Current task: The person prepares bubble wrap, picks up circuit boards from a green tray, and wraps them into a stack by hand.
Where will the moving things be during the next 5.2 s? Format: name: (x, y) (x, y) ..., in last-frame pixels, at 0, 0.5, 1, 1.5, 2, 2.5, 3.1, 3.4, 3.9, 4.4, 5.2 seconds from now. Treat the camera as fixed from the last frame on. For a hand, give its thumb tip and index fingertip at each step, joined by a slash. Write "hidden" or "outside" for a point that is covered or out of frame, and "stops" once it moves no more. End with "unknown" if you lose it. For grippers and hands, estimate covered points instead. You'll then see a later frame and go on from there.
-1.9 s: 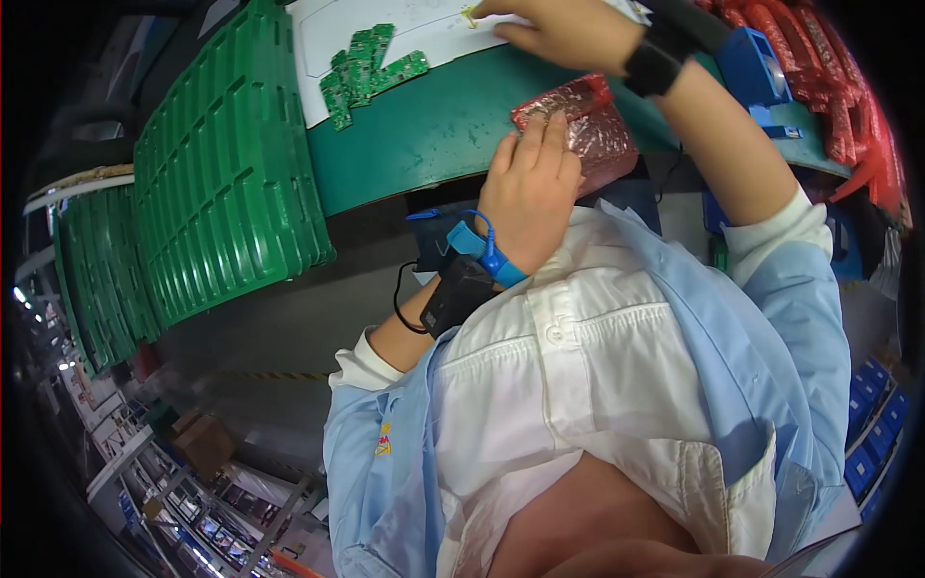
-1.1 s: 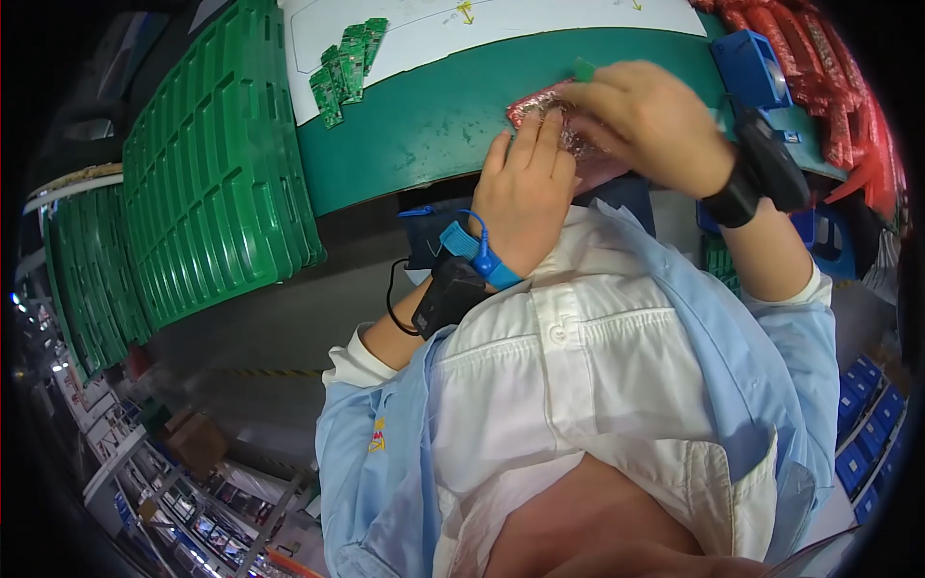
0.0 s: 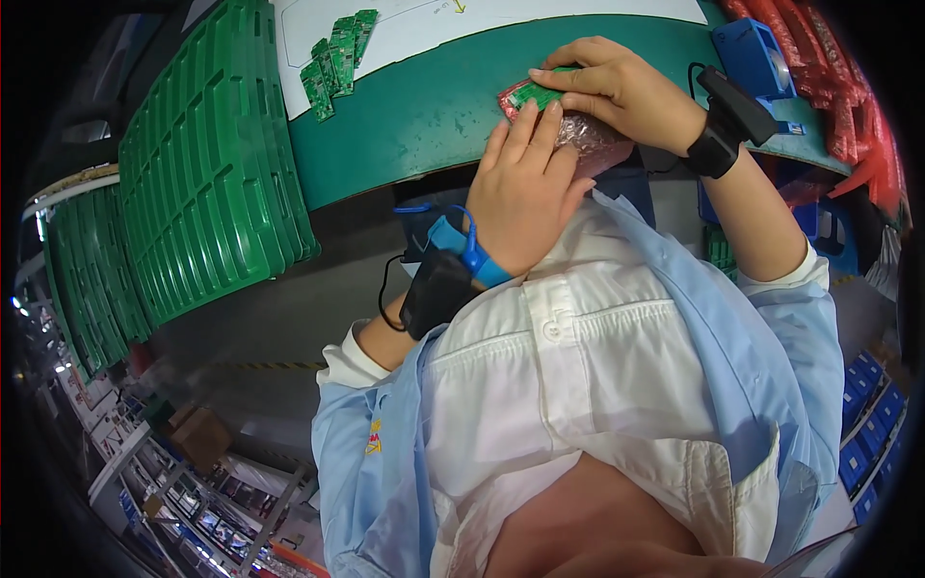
pink bubble wrap strip: (581, 127) (570, 118) (582, 123) (582, 122) (582, 118) (580, 113) (585, 109) (594, 121) (592, 126) (563, 129) (524, 121)
green circuit board: (363, 33) (363, 33) (363, 33) (363, 33) (363, 33) (365, 45) (506, 50) (549, 86) (541, 88) (559, 103) hidden
left hand: (581, 178)/(573, 146) (581, 194)/(580, 157) (569, 177)/(570, 138) (572, 168)/(565, 130) (578, 175)/(570, 138) (575, 169)/(570, 131) (568, 169)/(566, 140) (563, 167)/(566, 139) (570, 172)/(570, 137) (540, 125)/(501, 86) (504, 84)/(510, 91)
right hand: (572, 99)/(537, 76) (581, 93)/(564, 77) (569, 87)/(553, 70) (586, 96)/(565, 76) (405, 32)/(364, 14) (384, 36)/(378, 27) (541, 33)/(535, 32) (564, 63)/(557, 55) (568, 74)/(538, 49) (581, 110)/(553, 79) (540, 63)/(526, 35)

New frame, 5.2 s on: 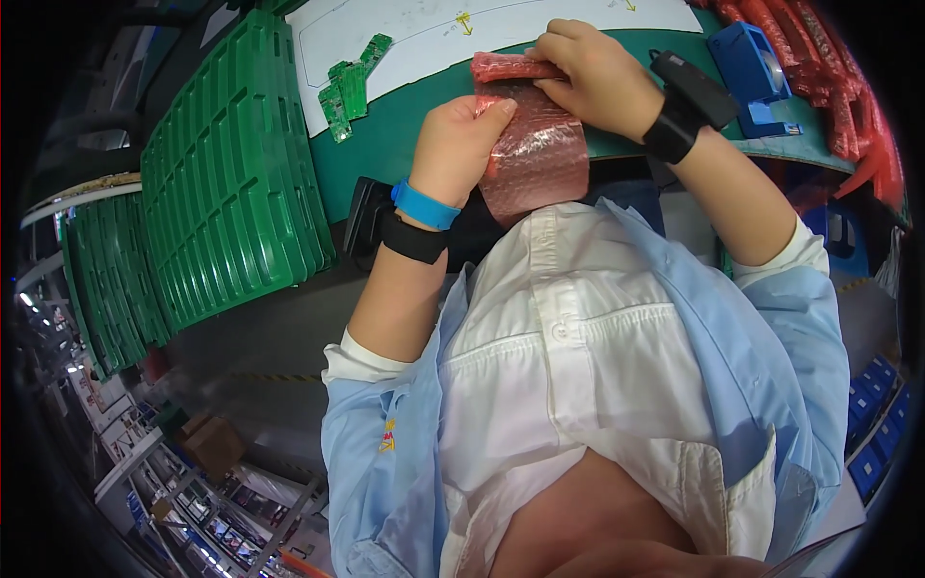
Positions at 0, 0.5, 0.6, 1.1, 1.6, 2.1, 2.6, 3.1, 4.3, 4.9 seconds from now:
pink bubble wrap strip: (532, 137) (523, 140) (525, 137) (524, 127) (531, 122) (526, 124) (524, 122) (513, 126) (522, 137) (524, 133)
green circuit board: (335, 114) (335, 114) (335, 114) (335, 114) (335, 114) (335, 114) (335, 114) (336, 93) (500, 90) (520, 72)
left hand: (511, 103)/(518, 110) (516, 135)/(499, 128) (514, 142)/(498, 136) (518, 148)/(494, 112) (531, 151)/(503, 104) (491, 131)/(483, 104) (497, 119)/(478, 78) (380, 94)/(352, 86) (485, 67)/(465, 40) (485, 58)/(450, 31)
right hand: (545, 82)/(531, 56) (534, 109)/(517, 84) (538, 114)/(522, 91) (536, 89)/(520, 74) (542, 68)/(529, 48) (546, 70)/(539, 52) (541, 73)/(536, 52) (539, 73)/(537, 53) (535, 78)/(535, 54) (543, 77)/(532, 53)

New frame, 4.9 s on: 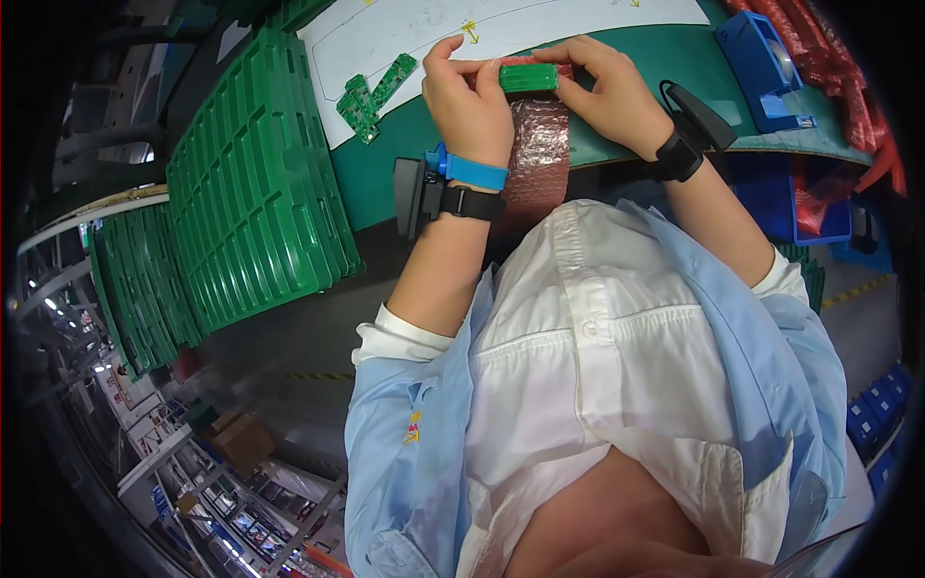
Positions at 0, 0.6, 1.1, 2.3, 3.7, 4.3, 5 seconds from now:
pink bubble wrap strip: (538, 137) (536, 138) (518, 132) (518, 147) (530, 158) (527, 145) (530, 148)
green circuit board: (357, 117) (357, 117) (357, 117) (401, 98) (496, 108) (485, 113) hidden
left hand: (494, 64)/(457, 40) (509, 111)/(495, 91) (536, 174)/(531, 149) (398, 98)/(354, 77) (504, 110)/(471, 94) (509, 145)/(427, 84) (513, 134)/(486, 99)
right hand: (553, 80)/(540, 56) (547, 84)/(537, 59) (543, 113)/(524, 98) (545, 108)/(538, 90) (542, 108)/(532, 77) (532, 98)/(521, 71) (535, 99)/(526, 76)

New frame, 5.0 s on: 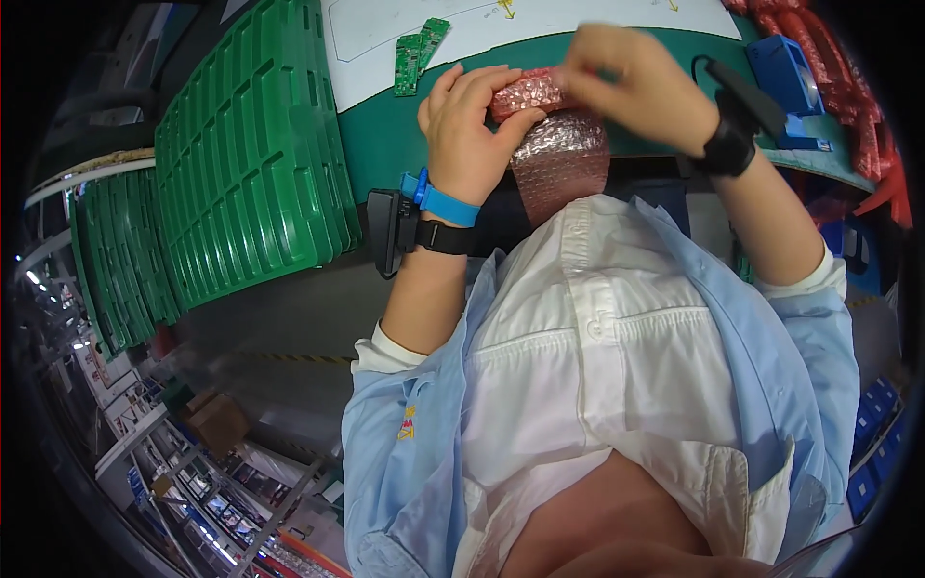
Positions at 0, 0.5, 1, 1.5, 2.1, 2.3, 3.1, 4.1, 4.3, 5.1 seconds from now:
pink bubble wrap strip: (555, 133) (562, 131) (557, 140) (559, 146) (561, 143) (558, 145) (562, 147) (585, 139) (586, 136) (574, 140)
green circuit board: (431, 40) (426, 46) (529, 84) (523, 97) (525, 85) (539, 86) (551, 102) hidden hidden hidden
green circuit board: (408, 65) (408, 65) (408, 65) (408, 65) (408, 65) (408, 65) (408, 65) (408, 65) (408, 65) (444, 47)
left hand: (538, 116)/(515, 77) (542, 114)/(517, 77) (543, 118)/(505, 78) (544, 118)/(513, 79) (543, 116)/(507, 77) (542, 118)/(509, 78) (531, 118)/(513, 86) (559, 134)/(543, 109) (559, 132)/(538, 98) (456, 37)/(471, 26)
right hand: (567, 84)/(561, 59) (457, 36)/(455, 26) (555, 111)/(537, 72) (556, 110)/(527, 66) (539, 82)/(521, 59) (544, 97)/(524, 65) (577, 111)/(534, 72) (594, 125)/(572, 91) (589, 110)/(566, 76) (583, 113)/(564, 76)

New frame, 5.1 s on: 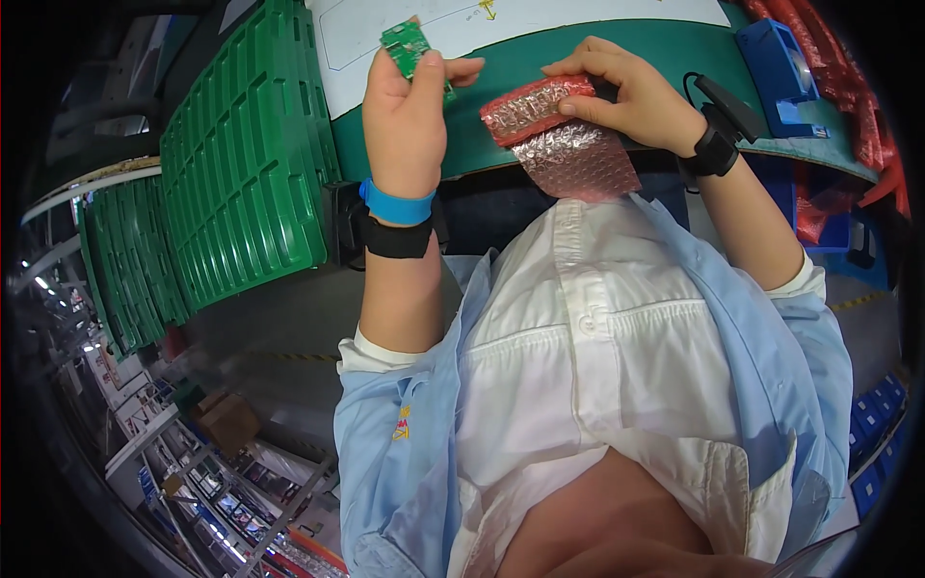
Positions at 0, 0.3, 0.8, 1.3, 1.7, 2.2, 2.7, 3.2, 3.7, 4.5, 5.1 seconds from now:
pink bubble wrap strip: (559, 136) (557, 135) (570, 136) (570, 137) (571, 139) (571, 140) (575, 143) stops
green circuit board: (413, 55) (470, 44) (492, 73) (518, 79) (527, 96) (528, 94) (535, 101) (531, 109) (530, 108) (513, 109) (519, 104)
left hand: (430, 43)/(448, 30) (468, 56)/(475, 42) (488, 75)/(457, 45) (497, 77)/(480, 63) (499, 93)/(486, 90) (511, 101)/(495, 95) (526, 106)/(509, 102) (538, 129)/(510, 82) (543, 131)/(482, 56) stops
right hand: (567, 109)/(547, 72) (562, 111)/(544, 75) (565, 102)/(544, 68) (566, 101)/(546, 66) (566, 103)/(545, 69) (568, 103)/(546, 69) (564, 97)/(539, 68) (562, 106)/(535, 74) (561, 105)/(551, 74) (558, 116)/(520, 91) (564, 113)/(543, 97)

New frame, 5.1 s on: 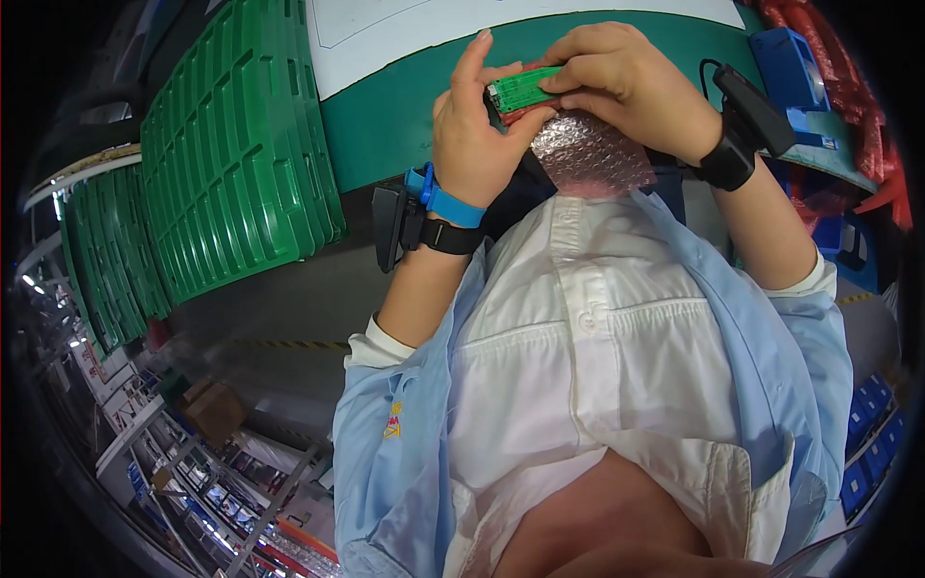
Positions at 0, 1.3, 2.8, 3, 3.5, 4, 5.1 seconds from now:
pink bubble wrap strip: (581, 140) (577, 137) (559, 78) (583, 82) (573, 66) (575, 49) (567, 70)
green circuit board: (526, 90) (535, 92) (519, 72) (543, 71) (550, 48) hidden hidden
left hand: (551, 114)/(485, 34) (545, 102)/(518, 59) (556, 109)/(533, 51) (533, 125)/(512, 64) (519, 74)/(508, 61) (559, 79)/(545, 45) (557, 95)/(546, 61)
right hand: (572, 101)/(552, 84) (567, 94)/(542, 70) (562, 128)/(536, 41) (572, 122)/(554, 48) (573, 120)/(560, 38) (544, 72)/(564, 11) (625, 42)/(616, 18)

